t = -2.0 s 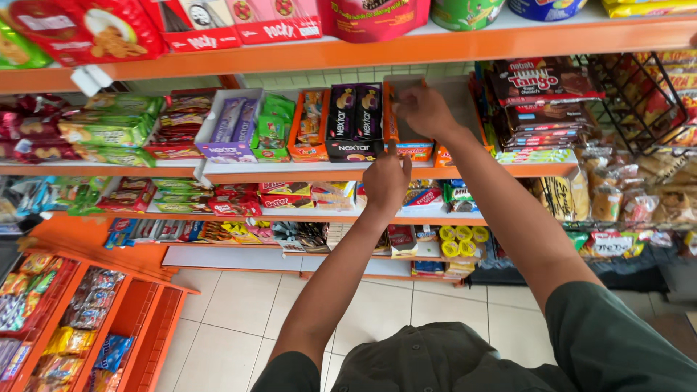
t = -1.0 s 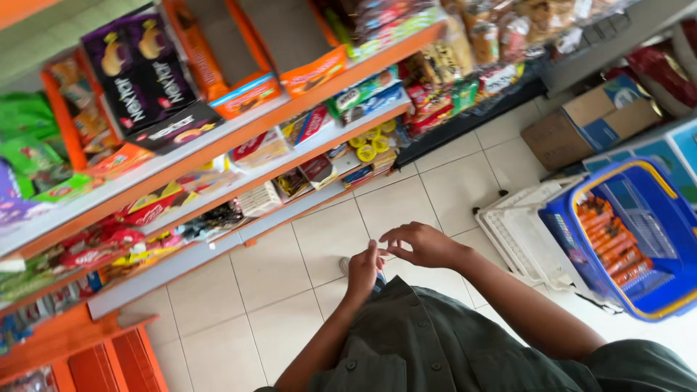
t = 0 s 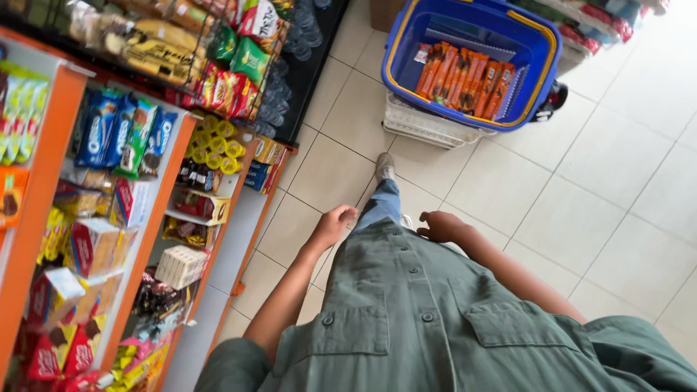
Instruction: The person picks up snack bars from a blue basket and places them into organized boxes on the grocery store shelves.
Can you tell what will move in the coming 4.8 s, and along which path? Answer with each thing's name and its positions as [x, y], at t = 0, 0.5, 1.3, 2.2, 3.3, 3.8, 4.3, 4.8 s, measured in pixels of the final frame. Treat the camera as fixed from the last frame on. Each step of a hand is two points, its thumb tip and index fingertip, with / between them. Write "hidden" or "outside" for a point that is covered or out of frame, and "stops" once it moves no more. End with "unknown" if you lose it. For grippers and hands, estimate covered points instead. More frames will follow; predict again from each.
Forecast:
orange Superstar snack bar: [429, 71] [429, 71] [429, 71] [429, 74] [476, 37] outside [512, 26] outside
left hand: [357, 213]/[358, 214] [455, 188]/[452, 176] [435, 150]/[443, 146] [424, 117]/[414, 105] [451, 79]/[450, 69] [487, 42]/[495, 30] [461, 52]/[466, 37] [463, 11]/[461, 10]
right hand: [418, 232]/[422, 222] [445, 201]/[451, 194] [454, 149]/[456, 152] [463, 125]/[464, 122] [502, 82]/[502, 79] [578, 13]/[578, 6] [541, 66]/[541, 69] [575, 24]/[574, 29]

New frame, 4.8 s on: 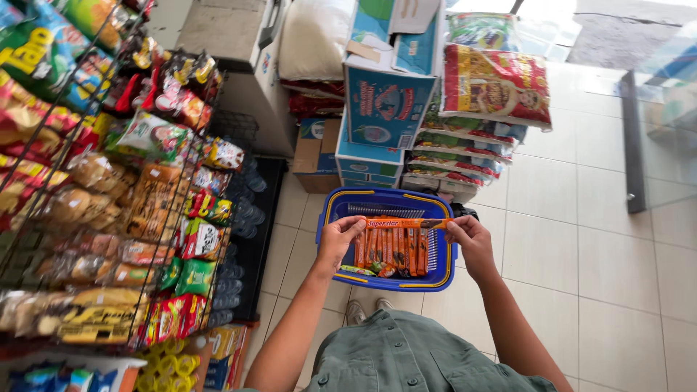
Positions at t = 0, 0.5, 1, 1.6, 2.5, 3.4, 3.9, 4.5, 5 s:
orange Superstar snack bar: [401, 223] [385, 234] [365, 246] [322, 282] outside outside outside outside outside
left hand: [364, 222]/[363, 217] [349, 245]/[349, 245] [332, 269]/[332, 268] [296, 325]/[297, 321] outside outside outside outside outside
right hand: [447, 223]/[448, 224] [426, 216]/[426, 217] [393, 219]/[394, 221] [343, 242]/[346, 241] outside outside outside outside outside

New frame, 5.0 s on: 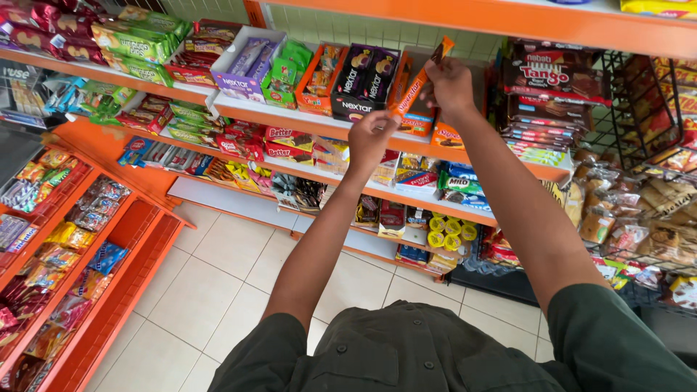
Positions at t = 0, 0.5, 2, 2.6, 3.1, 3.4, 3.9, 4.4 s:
orange Superstar snack bar: [420, 81] [410, 87] [408, 90] [416, 92] stops
left hand: [397, 118]/[392, 116] [404, 125]/[408, 116] [409, 121]/[417, 116] [402, 122]/[403, 105] [401, 125]/[404, 111] stops
right hand: [429, 60]/[441, 54] [408, 73]/[412, 83] [408, 88]/[413, 80] [434, 75]/[423, 79] [436, 104]/[429, 109] [424, 103]/[428, 108] [418, 103]/[432, 110] [409, 100]/[425, 92]

